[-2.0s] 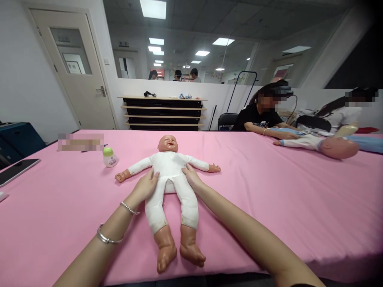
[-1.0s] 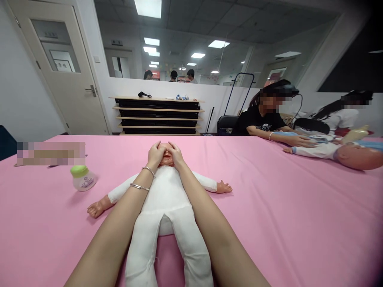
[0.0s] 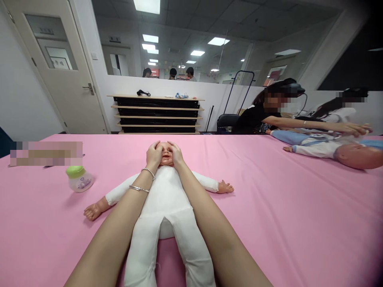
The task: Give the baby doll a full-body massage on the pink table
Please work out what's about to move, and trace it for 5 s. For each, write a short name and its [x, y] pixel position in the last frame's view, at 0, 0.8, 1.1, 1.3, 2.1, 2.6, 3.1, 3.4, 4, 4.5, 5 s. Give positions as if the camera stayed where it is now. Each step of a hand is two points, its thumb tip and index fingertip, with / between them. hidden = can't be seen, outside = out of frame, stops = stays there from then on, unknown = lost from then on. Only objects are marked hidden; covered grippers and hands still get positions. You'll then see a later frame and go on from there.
left hand: [160, 146]/[160, 141] [157, 146]/[161, 142] [157, 146]/[160, 142] [162, 146]/[161, 141] [157, 146]/[161, 141] [162, 147]/[162, 141] [159, 146]/[161, 141] [156, 147]/[161, 142] [164, 147]/[162, 141] [156, 146]/[161, 141] [157, 143]/[149, 138]
right hand: [169, 147]/[167, 142] [172, 147]/[167, 142] [171, 147]/[166, 142] [167, 147]/[166, 142] [173, 147]/[167, 142] [168, 147]/[167, 141] [172, 147]/[167, 142] [173, 148]/[167, 142] [167, 146]/[167, 142] [173, 148]/[167, 142] [171, 144]/[174, 138]

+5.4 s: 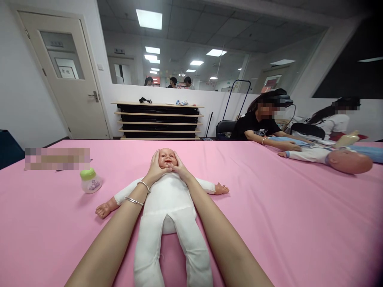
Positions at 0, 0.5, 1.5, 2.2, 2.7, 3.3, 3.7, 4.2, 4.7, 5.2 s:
left hand: [172, 167]/[158, 149] [168, 163]/[159, 150] [168, 165]/[158, 150] [170, 166]/[158, 150] [167, 163]/[159, 150] [170, 166]/[158, 150] [168, 164]/[158, 150] [167, 163]/[158, 150] [168, 164]/[158, 150] [164, 162]/[159, 150]

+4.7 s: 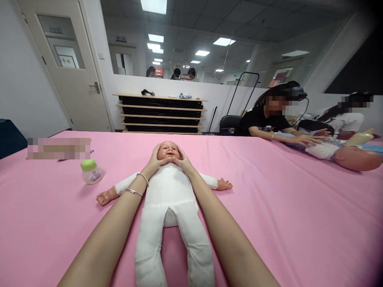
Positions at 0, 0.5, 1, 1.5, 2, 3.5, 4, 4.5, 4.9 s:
small lotion bottle with green cap: [91, 171] [91, 171] [91, 171] [91, 171] [91, 171] [114, 194] [109, 220] [82, 272] [82, 272]
left hand: [171, 158]/[161, 144] [167, 155]/[161, 143] [166, 155]/[162, 143] [151, 150]/[150, 141] [142, 185]/[142, 179] [125, 191]/[128, 173] [124, 208]/[113, 192] [162, 255]/[164, 207] [178, 209]/[175, 172]
right hand: [172, 157]/[176, 145] [174, 156]/[176, 144] [175, 154]/[176, 145] [185, 151]/[187, 143] [197, 189]/[194, 186] [166, 181]/[161, 178] [155, 198]/[151, 189] [152, 209]/[113, 206] [172, 185]/[158, 174]

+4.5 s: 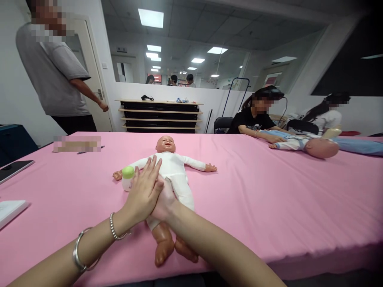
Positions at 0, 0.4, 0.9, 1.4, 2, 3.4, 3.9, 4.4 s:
left hand: [163, 186]/[164, 164] [172, 166]/[171, 148] [172, 169]/[173, 160] [155, 166]/[155, 160] [168, 168]/[170, 160] [174, 165]/[175, 159] [156, 159]/[154, 154] [152, 162]/[154, 157]
right hand: [157, 165]/[134, 164] [169, 154]/[160, 148] [169, 169]/[165, 163] [177, 168]/[176, 161] [168, 168]/[165, 161] [180, 167]/[178, 161] [180, 166]/[178, 161] [165, 173]/[159, 170]

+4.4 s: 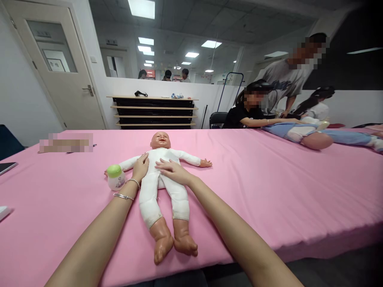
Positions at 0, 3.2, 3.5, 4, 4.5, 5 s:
right hand: [161, 169]/[154, 166] [164, 159]/[158, 157] [164, 160]/[157, 155] [167, 157]/[168, 150] [180, 156]/[181, 151] [184, 153]/[183, 147]

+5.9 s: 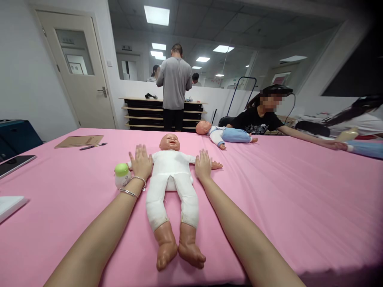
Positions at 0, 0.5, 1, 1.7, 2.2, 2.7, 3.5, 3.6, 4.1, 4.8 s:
left hand: [150, 156]/[144, 147] [155, 159]/[153, 153] [142, 157]/[136, 154] [166, 198]/[172, 183] [176, 229]/[182, 229] [165, 189]/[165, 173] [178, 246]/[190, 219] [179, 256]/[193, 227] [166, 205]/[174, 190] [168, 198]/[171, 181]
right hand: [197, 157]/[198, 152] [188, 160]/[190, 157] [205, 160]/[208, 158] [176, 200]/[168, 186] [179, 197]/[171, 191] [178, 197]/[171, 190] [179, 195]/[172, 189] [179, 195]/[172, 189] [184, 186]/[179, 169] [187, 236]/[174, 215]

